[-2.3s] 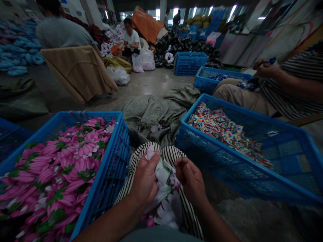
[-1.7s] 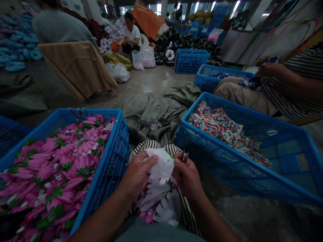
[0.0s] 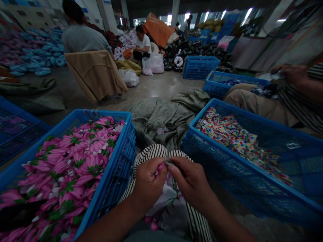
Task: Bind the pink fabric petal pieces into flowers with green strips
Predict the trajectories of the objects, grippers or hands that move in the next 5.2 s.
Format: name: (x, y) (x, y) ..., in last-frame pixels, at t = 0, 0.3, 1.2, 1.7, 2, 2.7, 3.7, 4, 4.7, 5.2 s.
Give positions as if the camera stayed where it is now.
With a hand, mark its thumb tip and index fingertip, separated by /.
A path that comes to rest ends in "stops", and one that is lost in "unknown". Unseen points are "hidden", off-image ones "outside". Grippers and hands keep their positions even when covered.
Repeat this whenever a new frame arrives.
pink and white fabric flower piece: (161, 171) (163, 171) (161, 162) (161, 161) (166, 161) (162, 165) (163, 165) (165, 163) (105, 151) hidden
small metal thread snips: (170, 164) (171, 164) (176, 163) (176, 154) (184, 154) (179, 157) (179, 160) (188, 159) (197, 166) (192, 170)
left hand: (166, 165)/(173, 161) (167, 168)/(174, 160) (164, 156)/(163, 159) (163, 161)/(158, 164) (162, 155)/(159, 162) (162, 156)/(163, 157) (164, 159)/(164, 157) (156, 155)/(159, 155) (119, 150)/(114, 149) (158, 166)/(156, 171)
right hand: (170, 169)/(166, 166) (170, 168)/(166, 168) (165, 162)/(168, 168) (166, 156)/(169, 161) (176, 161)/(180, 162) (170, 166)/(172, 160) (168, 159)/(169, 163) (178, 162)/(176, 164) (197, 163)/(195, 168) (190, 168)/(182, 168)

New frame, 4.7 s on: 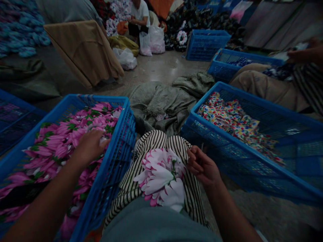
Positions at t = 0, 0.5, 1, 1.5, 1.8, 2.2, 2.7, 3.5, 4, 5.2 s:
pink and white fabric flower piece: hidden (163, 165) (165, 166) (166, 165) (167, 166) (165, 163) (169, 160) (168, 158) (172, 164) (168, 169)
small metal thread snips: (197, 151) (193, 154) (185, 157) (188, 152) (189, 152) (185, 157) (195, 153) (191, 148) (189, 164) hidden
left hand: (116, 135)/(111, 134) (157, 150)/(155, 155) (166, 152)/(164, 155) (164, 150)/(160, 153) (169, 153)/(169, 152) (168, 153)/(168, 154) (163, 159)/(162, 164) (164, 160)/(170, 156) (162, 164)/(172, 161) (164, 165)/(167, 166)
right hand: (198, 148)/(195, 153) (190, 152)/(181, 152) (173, 159)/(174, 155) (174, 156)/(175, 151) (176, 156)/(177, 153) (172, 158)/(173, 151) (179, 156)/(184, 150) (176, 153)/(182, 149) (181, 170)/(175, 159) (176, 163)/(177, 173)

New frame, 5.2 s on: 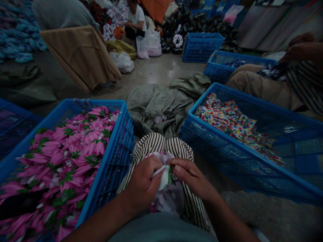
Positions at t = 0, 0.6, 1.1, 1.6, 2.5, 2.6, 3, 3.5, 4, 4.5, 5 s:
pink and white fabric flower piece: (165, 175) (166, 176) (166, 177) (165, 172) (161, 161) (161, 161) (164, 162) (165, 155) (166, 161) (168, 168) (168, 160)
small metal thread snips: hidden hidden hidden (184, 162) (181, 172) (181, 172) (183, 162) (191, 155) hidden hidden hidden
left hand: (161, 171)/(164, 172) (162, 175)/(166, 176) (162, 174)/(165, 175) (162, 167)/(163, 169) (161, 154)/(165, 154) (162, 154)/(165, 154) (169, 169)/(167, 155) (157, 152)/(157, 152) (167, 166)/(168, 157) (162, 170)/(163, 167) (160, 160)/(163, 163)
right hand: (173, 168)/(174, 179) (174, 169)/(178, 183) (174, 169)/(169, 177) (179, 160)/(172, 157) (174, 168)/(174, 170) (174, 169)/(175, 171) (170, 163)/(176, 165) (177, 153)/(180, 156) (177, 166)/(175, 166) (177, 170)/(175, 171) (177, 169)/(176, 159)

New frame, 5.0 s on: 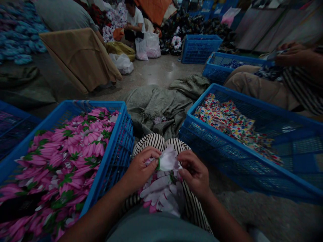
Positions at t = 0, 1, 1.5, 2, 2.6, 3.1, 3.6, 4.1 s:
pink and white fabric flower piece: (167, 160) (161, 173) (161, 179) (161, 179) (159, 175) (163, 173) (165, 175) (165, 173)
small metal thread snips: hidden (179, 170) (171, 163) (171, 162) (183, 165) (192, 157) (177, 159) (188, 155)
left hand: (160, 161)/(162, 163) (163, 159)/(162, 160) (165, 160)/(166, 164) (167, 162)/(168, 168) (164, 159)/(162, 157) (163, 158)/(161, 156) (165, 160)/(162, 158) (163, 158)/(161, 156)
right hand: (177, 169)/(175, 159) (172, 171)/(169, 166) (171, 168)/(168, 158) (171, 167)/(168, 159) (185, 157)/(174, 159) (182, 156)/(182, 160) (179, 161)/(171, 163) (188, 155)/(176, 154)

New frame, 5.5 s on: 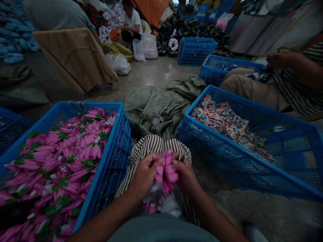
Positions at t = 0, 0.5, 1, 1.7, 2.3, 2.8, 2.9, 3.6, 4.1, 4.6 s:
pink and white fabric flower piece: (166, 170) (164, 162) (160, 163) (157, 165) hidden hidden hidden hidden hidden hidden
pink and white fabric flower piece: hidden hidden hidden hidden hidden (161, 173) (159, 171) (161, 170) (167, 172) (169, 174)
small metal thread snips: (182, 159) (183, 159) (184, 159) (191, 157) (197, 156) (194, 164) (192, 163) (177, 164) (183, 159) (192, 153)
left hand: (164, 160)/(165, 165) (157, 155)/(157, 156) (157, 159)/(157, 159) (152, 147)/(161, 152) (166, 209)/(165, 187) (153, 172)/(150, 181) (147, 171)/(149, 175) (155, 163)/(152, 146) (170, 163)/(166, 164) (167, 157)/(167, 158)
right hand: (172, 161)/(173, 163) (167, 158)/(171, 163) (171, 161)/(176, 159) (159, 164)/(161, 165) (189, 156)/(190, 159) (185, 161)/(183, 165) (183, 161)/(182, 165) (167, 169)/(165, 160) (171, 158)/(173, 155) (180, 151)/(180, 147)

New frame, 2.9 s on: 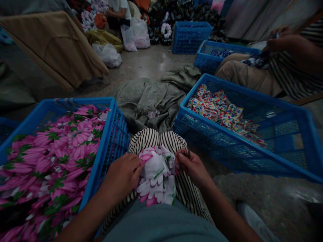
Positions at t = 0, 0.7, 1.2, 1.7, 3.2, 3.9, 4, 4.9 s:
pink and white fabric flower piece: (154, 165) (155, 164) (161, 165) (163, 167) (159, 166) (169, 160) (170, 159) (162, 167)
small metal thread snips: (188, 154) (171, 156) (178, 151) (186, 145) (168, 152) (183, 148) (185, 147) (181, 151)
left hand: (142, 166)/(144, 169) (149, 157)/(145, 141) (164, 156)/(161, 157) (161, 151)/(161, 152) (159, 150)/(158, 151) (158, 152)/(155, 150) (159, 152)/(155, 150) (163, 152)/(165, 148)
right hand: (178, 153)/(178, 157) (161, 162)/(160, 153) (166, 151)/(167, 148) (174, 143)/(175, 139) (169, 155)/(165, 155) (180, 144)/(170, 145) (174, 151)/(173, 151) (182, 147)/(171, 151)

